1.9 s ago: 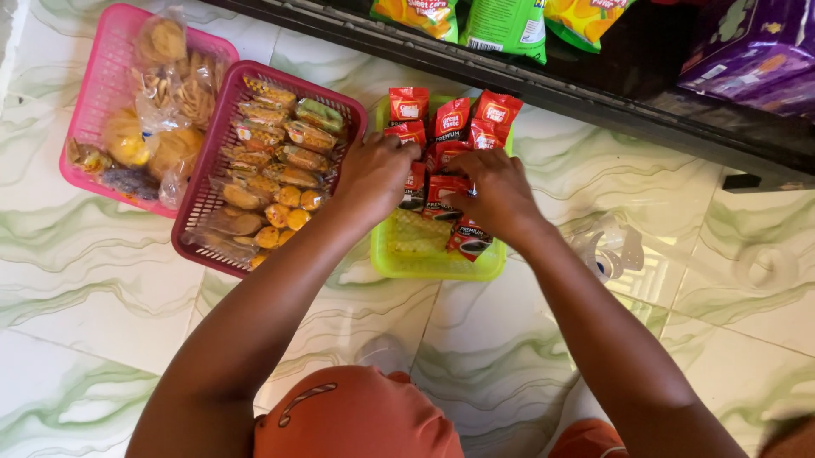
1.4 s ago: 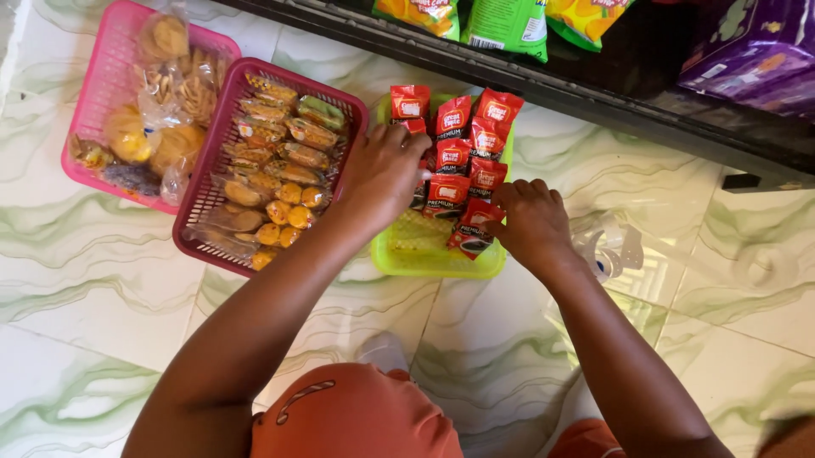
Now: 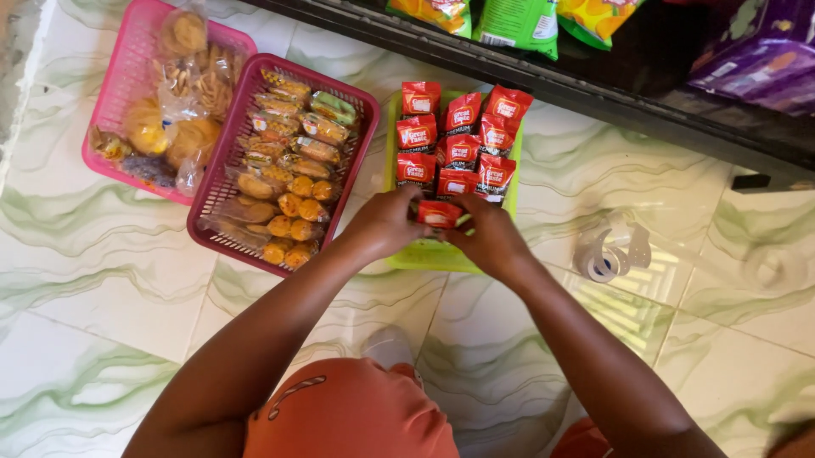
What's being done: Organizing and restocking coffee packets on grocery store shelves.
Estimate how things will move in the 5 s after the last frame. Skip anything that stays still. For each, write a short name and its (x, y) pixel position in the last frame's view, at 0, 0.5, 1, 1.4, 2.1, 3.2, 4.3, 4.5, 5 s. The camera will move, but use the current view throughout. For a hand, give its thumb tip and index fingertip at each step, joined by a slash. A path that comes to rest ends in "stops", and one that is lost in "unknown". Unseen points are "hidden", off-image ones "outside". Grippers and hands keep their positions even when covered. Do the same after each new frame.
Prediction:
lime green plastic basket: (452, 182) (452, 182) (452, 182) (452, 182) (458, 186) (477, 201) (545, 226) (560, 228) (596, 233)
roll of white label tape: (602, 263) (602, 263) (602, 263) (602, 263) (602, 263) (602, 263) (602, 263) (602, 263) (644, 264)
red Great Taste coffee packet: (438, 216) (419, 206) (420, 206) (418, 208) (447, 226) stops
left hand: (429, 234)/(420, 199) (411, 209)/(405, 183) (409, 204)/(407, 182) (411, 213)/(402, 183) (408, 219)/(399, 183) (429, 234)/(405, 172) (460, 244)/(463, 190) (467, 250)/(467, 191) (494, 250)/(493, 200)
right hand: (441, 239)/(443, 201) (432, 222)/(442, 193) (459, 217)/(465, 206) (450, 231)/(463, 223) (424, 280)/(434, 267) (427, 289)/(436, 276) (617, 292)/(631, 238) (593, 293)/(609, 237) (622, 284)/(646, 251)

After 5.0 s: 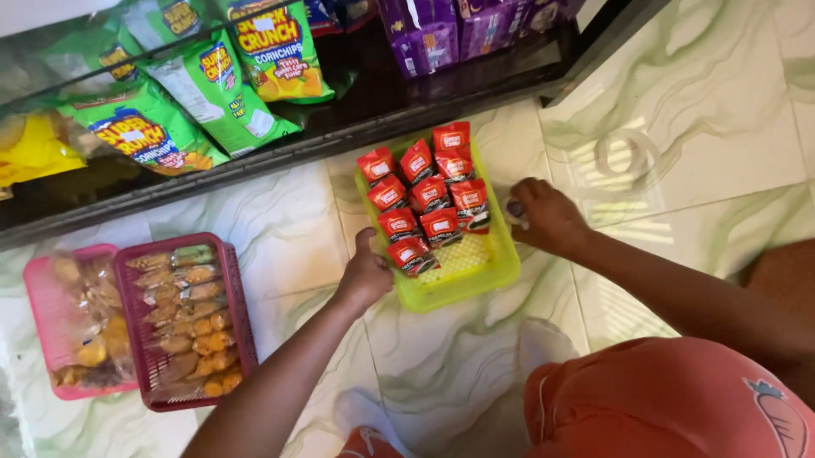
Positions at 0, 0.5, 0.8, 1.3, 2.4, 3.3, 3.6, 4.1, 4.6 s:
lime green plastic basket: (437, 219) (462, 207) (462, 207) (462, 207) (462, 207) (469, 198) (454, 208) (420, 220) (420, 220)
maroon basket of wrapped biscuits: (186, 321) (186, 321) (186, 321) (186, 321) (186, 321) (186, 321) (186, 321) (186, 321) (193, 303)
roll of white label tape: (516, 209) (551, 170) (501, 189) (476, 194) (577, 172) (611, 158) stops
left hand: (390, 272)/(372, 232) (423, 197)/(391, 168) (518, 203)/(495, 171) (480, 191)/(478, 172) (547, 188)/(522, 168) (412, 206)/(398, 192) (405, 210)/(383, 206) (343, 280)/(337, 266) (152, 335)/(145, 329)
right hand: (514, 234)/(512, 196) (542, 195)/(562, 149) (513, 230)/(523, 165) (518, 217)/(512, 158) (567, 199)/(555, 158) (529, 203)/(530, 170) (513, 211)/(508, 185) (490, 258)/(478, 238) (339, 334)/(337, 307)

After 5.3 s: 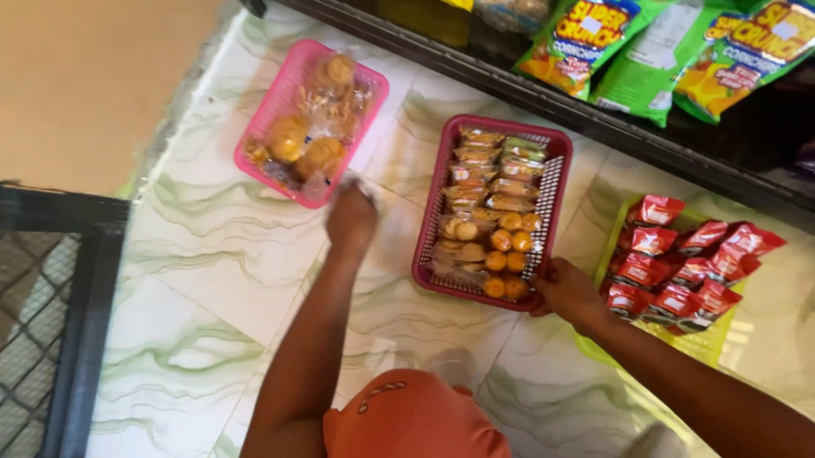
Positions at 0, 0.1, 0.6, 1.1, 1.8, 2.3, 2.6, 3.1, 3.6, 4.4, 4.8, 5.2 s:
maroon basket of wrapped biscuits: (493, 212) (513, 220) (559, 219) (535, 226) (514, 244) (504, 258) (492, 261) (480, 262) (480, 262) (474, 261) (471, 258) (469, 243)
pink basket of bagged pastries: (312, 123) (321, 121) (352, 162) (355, 180) stops
left hand: (369, 190)/(356, 182) (357, 179)/(341, 163) (381, 214)/(376, 206) (462, 208)/(462, 189) (437, 200)/(443, 181) (432, 218)/(432, 210) (433, 225)/(430, 204) (436, 210)/(439, 178) (457, 210)/(457, 174) (458, 211)/(470, 193) (471, 267)/(477, 194) (473, 238)/(487, 185)
right hand: (532, 280)/(533, 278) (542, 291)/(545, 287) (535, 299)/(540, 292) (515, 304)/(520, 297) (498, 321)/(504, 315) (490, 330)/(496, 324) (488, 330)/(495, 323) (485, 330)/(494, 324) (479, 331)/(489, 322) (478, 332)/(486, 324) (478, 329)/(487, 324) (470, 318)/(478, 311)

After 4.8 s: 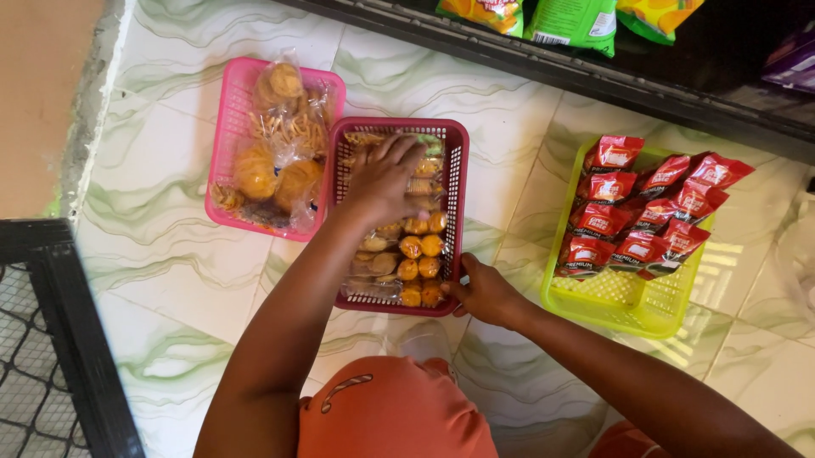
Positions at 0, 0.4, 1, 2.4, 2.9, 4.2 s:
maroon basket of wrapped biscuits: (399, 216) (395, 199) (393, 199) (379, 191) (331, 154) (325, 165)
pink basket of bagged pastries: (274, 149) (274, 149) (274, 149) (272, 145) (212, 119) (166, 118)
left hand: (426, 222)/(421, 143) (425, 191)/(430, 131) (424, 249)/(442, 203) (249, 204)/(185, 202) (190, 183)/(154, 192) (572, 229)/(560, 179)
right hand: (442, 284)/(452, 277) (433, 274)/(442, 266) (431, 276)/(442, 267) (423, 257)/(434, 240) (376, 228)/(386, 207) (719, 244)/(724, 216)

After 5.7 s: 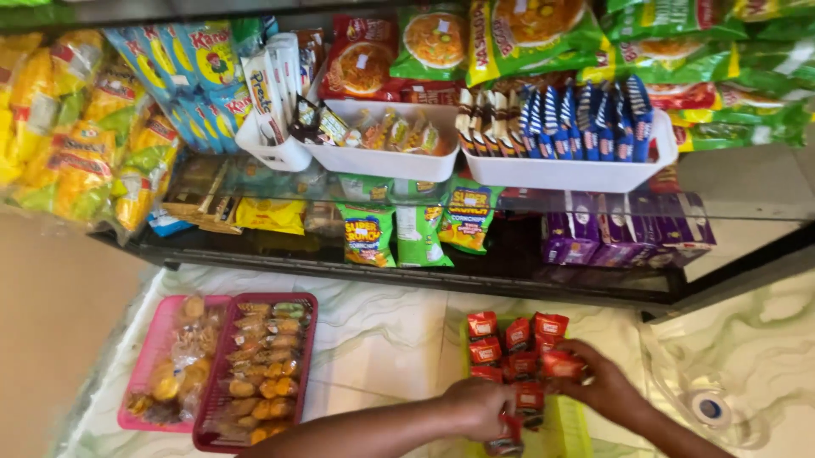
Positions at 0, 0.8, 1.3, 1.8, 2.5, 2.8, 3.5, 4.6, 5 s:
red Great Taste coffee packet: (504, 430) (458, 346) (409, 337) (421, 375) (410, 362) (373, 285) (410, 333) (401, 311) (396, 54)
red Great Taste coffee packet: (562, 366) (481, 355) (429, 339) (441, 381) (428, 367) (391, 291) (429, 348) (419, 327) (428, 50)
left hand: (505, 433)/(507, 412) (467, 404)/(457, 313) (423, 358)/(402, 290) (426, 395)/(418, 331) (423, 392)/(412, 319) (381, 319)/(365, 241) (416, 378)/(411, 285) (408, 350)/(388, 261) (430, 83)/outside
right hand: (550, 386)/(554, 346) (479, 385)/(475, 331) (507, 177)/(535, 137) (536, 6)/outside (499, 26)/outside (498, 31)/outside outside outside outside

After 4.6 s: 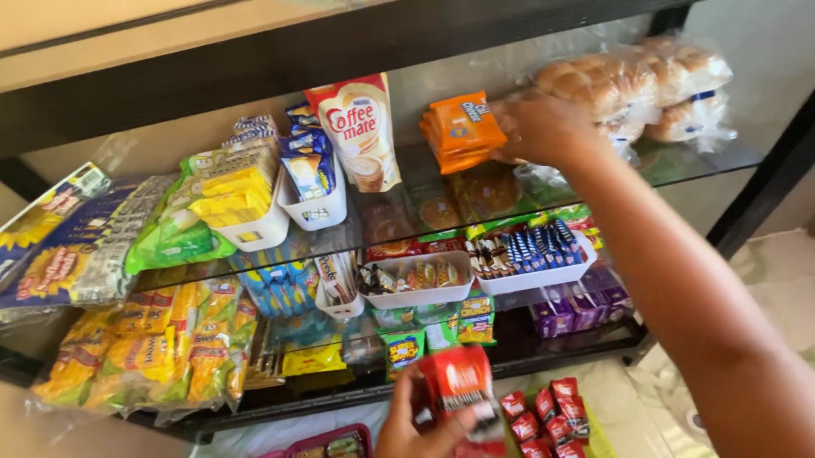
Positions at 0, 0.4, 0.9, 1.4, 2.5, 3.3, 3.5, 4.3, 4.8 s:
red Great Taste coffee packet: (450, 396) (414, 237) (399, 174) (390, 177) (415, 112) (419, 92) (414, 88) (415, 96) (405, 101)
red Great Taste coffee packet: (467, 397) (435, 233) (422, 167) (410, 172) (437, 110) (442, 95) (449, 84) (449, 90) (441, 95)
stack of orange cracker packs: (463, 130) (463, 130) (463, 130) (463, 130) (515, 108) (522, 103) stops
clear bag of bread rolls: (535, 127) (521, 124) (607, 21) (644, 25) stops
left hand: (466, 416)/(430, 360) (439, 245)/(398, 213) (426, 170)/(386, 160) (408, 171)/(379, 161) (433, 113)/(405, 103) (423, 117)/(395, 81) (418, 112)/(389, 81) (414, 114)/(390, 91) (397, 106)/(397, 127)
right hand: (488, 144)/(491, 102) (498, 138)/(505, 101) (608, 40)/outside (525, 89)/(531, 55) (439, 144)/(448, 117) (442, 124)/(448, 93) (450, 125)/(464, 82) (441, 138)/(456, 105) (439, 153)/(437, 119)

